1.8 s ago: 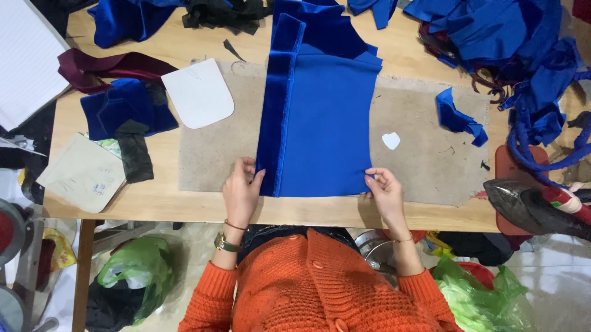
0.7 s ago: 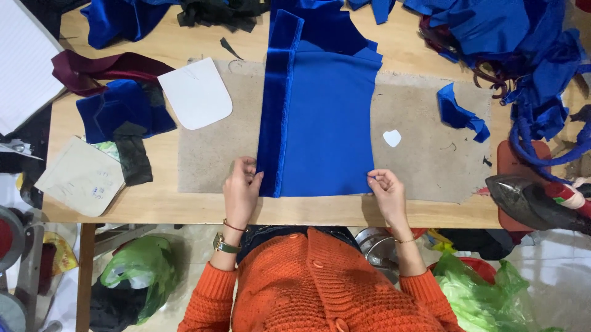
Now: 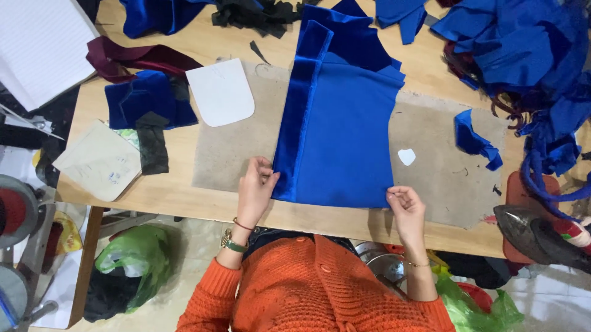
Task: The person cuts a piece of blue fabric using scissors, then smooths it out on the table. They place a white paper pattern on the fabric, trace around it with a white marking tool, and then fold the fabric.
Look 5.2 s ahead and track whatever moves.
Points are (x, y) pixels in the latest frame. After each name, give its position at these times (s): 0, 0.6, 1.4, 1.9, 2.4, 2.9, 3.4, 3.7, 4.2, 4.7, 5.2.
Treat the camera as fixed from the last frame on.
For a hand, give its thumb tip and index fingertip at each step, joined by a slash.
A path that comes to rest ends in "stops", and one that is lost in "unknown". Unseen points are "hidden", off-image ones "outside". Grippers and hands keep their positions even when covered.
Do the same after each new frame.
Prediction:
left hand: (278, 175)/(268, 165) (277, 178)/(268, 168) (283, 159)/(276, 148) (288, 178)/(273, 157) (282, 186)/(270, 163) (287, 179)/(270, 159) (296, 114)/(283, 101) (299, 89)/(291, 72) (298, 83)/(295, 65) (300, 79)/(296, 59) (302, 78)/(300, 56)
right hand: (387, 194)/(389, 189) (387, 198)/(387, 193) (388, 192)/(388, 185) (384, 194)/(384, 188) (385, 195)/(386, 190) (384, 192)/(385, 188) (393, 133)/(394, 127) (391, 104)/(393, 104) (396, 102)/(397, 99) (395, 83)/(398, 82) (401, 80)/(405, 82)

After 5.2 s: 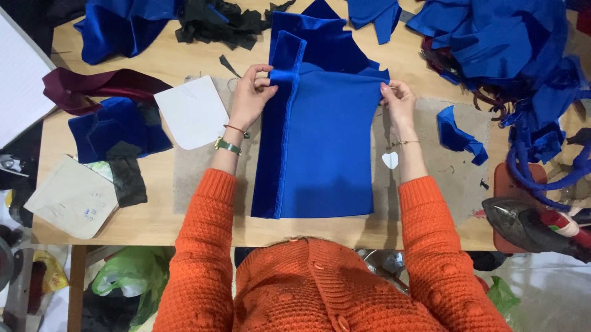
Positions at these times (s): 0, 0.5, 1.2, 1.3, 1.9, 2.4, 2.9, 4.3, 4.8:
left hand: (277, 89)/(272, 68) (276, 115)/(271, 97) (291, 210)/(288, 179) (293, 212)/(288, 179) (288, 219)/(268, 189) (247, 210)/(233, 194) (286, 189)/(271, 161) stops
right hand: (380, 81)/(384, 82) (385, 91)/(395, 79) (357, 161)/(356, 143) (357, 166)/(359, 147) (329, 191)/(331, 164) (306, 150)/(311, 120) (288, 134)/(308, 85) (269, 119)/(289, 80) (306, 100)/(338, 61)

